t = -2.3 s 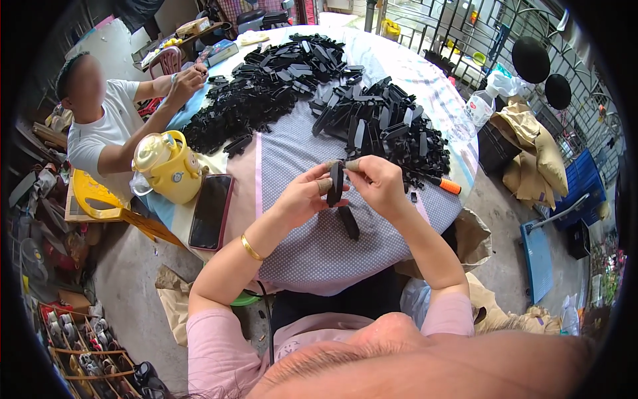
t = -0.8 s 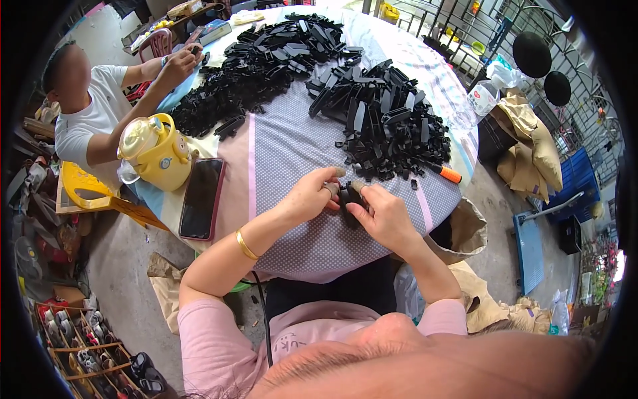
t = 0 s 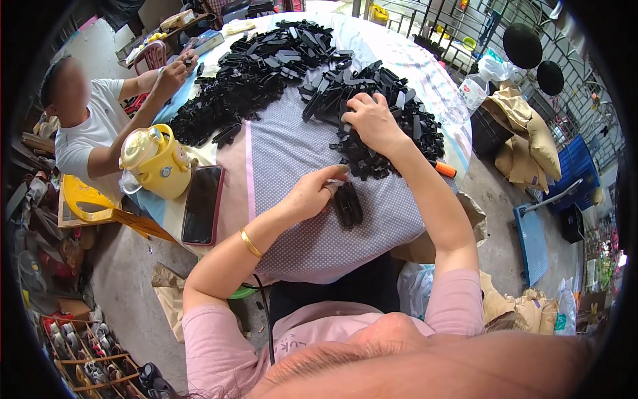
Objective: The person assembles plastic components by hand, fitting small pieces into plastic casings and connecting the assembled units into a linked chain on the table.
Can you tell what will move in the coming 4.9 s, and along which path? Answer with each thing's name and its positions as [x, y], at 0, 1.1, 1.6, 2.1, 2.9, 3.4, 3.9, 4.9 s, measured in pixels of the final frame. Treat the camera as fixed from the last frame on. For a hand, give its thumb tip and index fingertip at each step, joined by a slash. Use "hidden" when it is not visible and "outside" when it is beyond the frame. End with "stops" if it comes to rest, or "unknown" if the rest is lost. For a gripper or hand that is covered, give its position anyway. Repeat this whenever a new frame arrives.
black plastic casing: hidden [327, 177] [319, 177] [327, 182] [356, 206] [363, 206] stops
black plastic casing: hidden hidden hidden hidden hidden hidden [320, 107] [343, 162]
small black plastic insert: hidden [410, 178] [333, 160] [326, 160] hidden hidden hidden hidden
left hand: [330, 185]/[344, 170] [323, 161]/[337, 158] [324, 161]/[332, 152] [327, 164]/[338, 153] [336, 190]/[336, 177] [330, 165]/[329, 150] [316, 116]/[309, 104] [336, 160]/[346, 156]
right hand: [358, 124]/[348, 119] [406, 182]/[409, 178] [343, 167]/[344, 161] [339, 172]/[339, 163] [367, 197]/[367, 181] [375, 181]/[377, 164] [378, 170]/[381, 165] [355, 151]/[350, 142]

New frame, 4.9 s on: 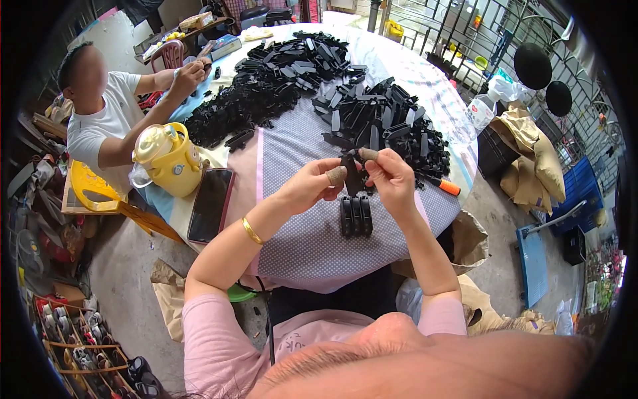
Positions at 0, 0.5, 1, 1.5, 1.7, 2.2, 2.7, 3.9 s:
black plastic casing: [351, 174] [353, 183] [365, 180] [379, 220] stops
black plastic casing: hidden hidden hidden hidden hidden [335, 160] [348, 170] [364, 175]
left hand: [344, 171]/[354, 169] [349, 174]/[358, 162] [355, 175]/[362, 161] [333, 146]/[343, 134] [331, 142]/[337, 132] [333, 150]/[336, 146] [345, 164]/[352, 151] [356, 170]/[365, 152]
right hand: [363, 164]/[358, 155] [363, 173]/[365, 166] [363, 191]/[366, 176] [379, 215]/[380, 203] [394, 193]/[395, 183] [391, 194]/[389, 186] [374, 169]/[370, 159] [358, 190]/[363, 171]

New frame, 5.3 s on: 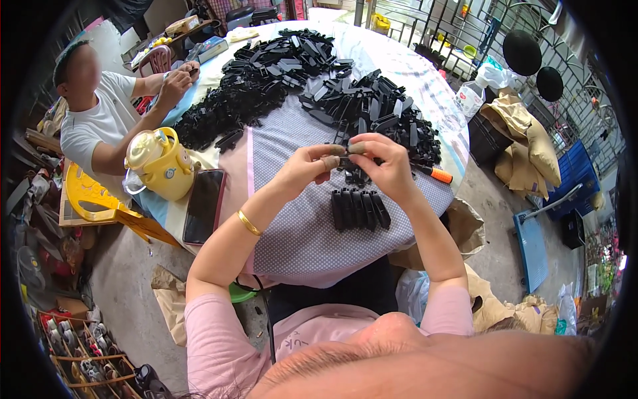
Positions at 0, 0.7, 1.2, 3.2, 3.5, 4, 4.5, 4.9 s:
black plastic casing: [342, 158] [341, 168] [342, 165] [389, 214] stops
black plastic casing: hidden hidden hidden [338, 156] [342, 158] [344, 164] [360, 160] [397, 206]
left hand: [334, 158]/[341, 151] [333, 156]/[342, 150] [333, 155]/[342, 148] [342, 159]/[343, 149] [339, 151]/[346, 145] [339, 154]/[349, 145] [350, 156]/[358, 153] [356, 192]/[357, 185]
right hand: [354, 157]/[354, 149] [348, 157]/[348, 151] [344, 173]/[344, 160] [354, 151]/[359, 152] [349, 149]/[352, 143] [353, 153]/[350, 146] [367, 172]/[369, 152] [391, 210]/[396, 193]

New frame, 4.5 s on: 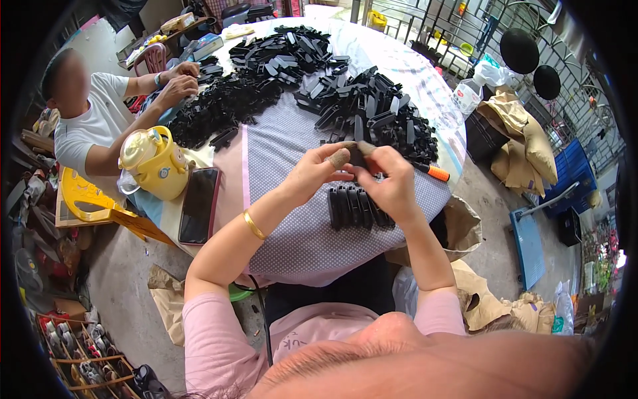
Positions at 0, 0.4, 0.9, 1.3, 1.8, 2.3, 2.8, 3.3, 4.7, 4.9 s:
black plastic casing: [334, 208] [334, 208] [334, 222] [336, 218] [326, 213] stops
black plastic casing: [378, 212] [378, 212] [378, 211] [377, 212] [365, 208] stops
black plastic casing: [388, 218] [388, 218] [386, 210] [386, 211] [375, 207] stops
black plastic casing: [357, 158] [395, 204] [391, 209] [394, 210] [385, 206] stops
black plastic casing: hidden hidden hidden hidden hidden [331, 110] [350, 150] [347, 151] [391, 206] [391, 206]
left hand: [346, 153]/[354, 150] [353, 190]/[353, 183] [342, 197]/[347, 187] [327, 200]/[340, 185] [325, 134]/[324, 125] [322, 119]/[321, 108] [341, 150]/[350, 139] [338, 152]/[349, 137] [324, 144]/[316, 131] [335, 131]/[324, 123]
right hand: [364, 170]/[365, 149] [388, 208]/[393, 191] [369, 226]/[380, 196] [377, 200]/[379, 174] [356, 174]/[356, 163] [368, 134]/[365, 126] [359, 144]/[364, 139] [351, 154]/[354, 144] [352, 152]/[352, 147] [355, 150]/[355, 144]

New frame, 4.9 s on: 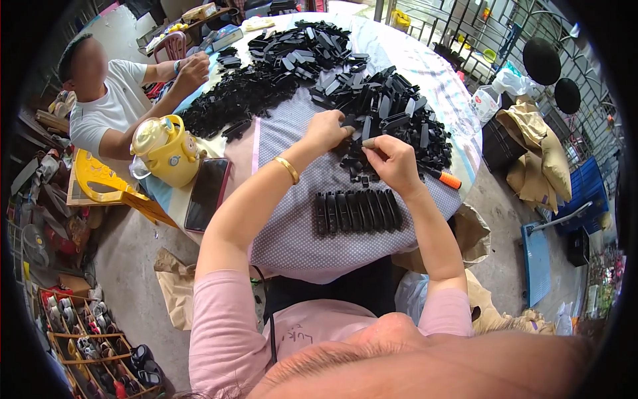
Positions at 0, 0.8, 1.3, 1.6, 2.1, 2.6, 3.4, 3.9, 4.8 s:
black plastic casing: [348, 124] [353, 160] [347, 160] [305, 176] [309, 208] [311, 214] stops
black plastic casing: hidden hidden hidden hidden hidden hidden [348, 143] [354, 162] [344, 160]
left hand: [349, 130]/[339, 121] [356, 157]/[362, 151] [349, 159]/[355, 155] [307, 177]/[315, 167] [305, 205]/[308, 185] [323, 155]/[319, 145] [350, 158]/[342, 131] [352, 157]/[358, 153] [345, 151]/[353, 147]
right hand: [367, 150]/[367, 144] [365, 153]/[368, 147] [357, 162]/[360, 156] [357, 166]/[359, 159] [355, 172]/[355, 163] [367, 144]/[369, 134] [365, 147]/[368, 140] [365, 149]/[369, 144] [356, 163]/[356, 150]

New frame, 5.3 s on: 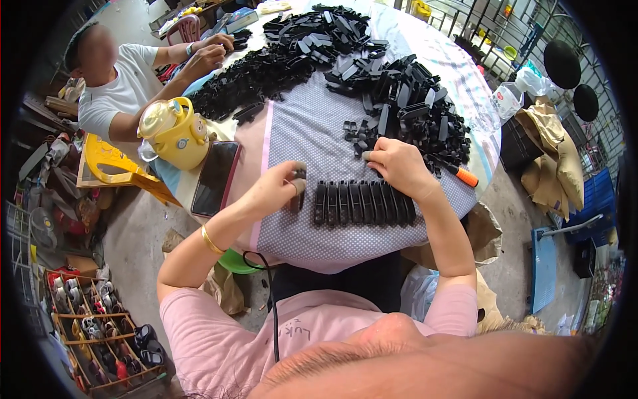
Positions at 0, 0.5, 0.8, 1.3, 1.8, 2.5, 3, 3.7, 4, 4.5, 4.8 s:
black plastic casing: [298, 190] [309, 203] stops
black plastic casing: hidden hidden hidden [370, 111] [364, 143] [363, 143] [310, 142] [289, 203] [295, 202] stops
black plastic casing: hidden hidden hidden hidden hidden hidden hidden hidden hidden [371, 113] [355, 120]
left hand: [303, 185]/[306, 174] [311, 190]/[311, 175] [369, 132]/[357, 135] [371, 117]/[367, 113] [365, 133]/[377, 130] [364, 136]/[375, 134] [321, 140]/[321, 123] [293, 188]/[294, 174] [293, 186]/[297, 172] [304, 164]/[306, 147] [357, 120]/[362, 111]
right hand: [370, 165]/[368, 158] [378, 147]/[384, 140] [402, 120]/[406, 115] [399, 124]/[403, 121] [385, 136]/[390, 133] [372, 148]/[377, 141] [408, 122]/[412, 111] [406, 121]/[403, 110] [399, 110]/[399, 105] [375, 116]/[372, 93] [362, 124]/[361, 109]

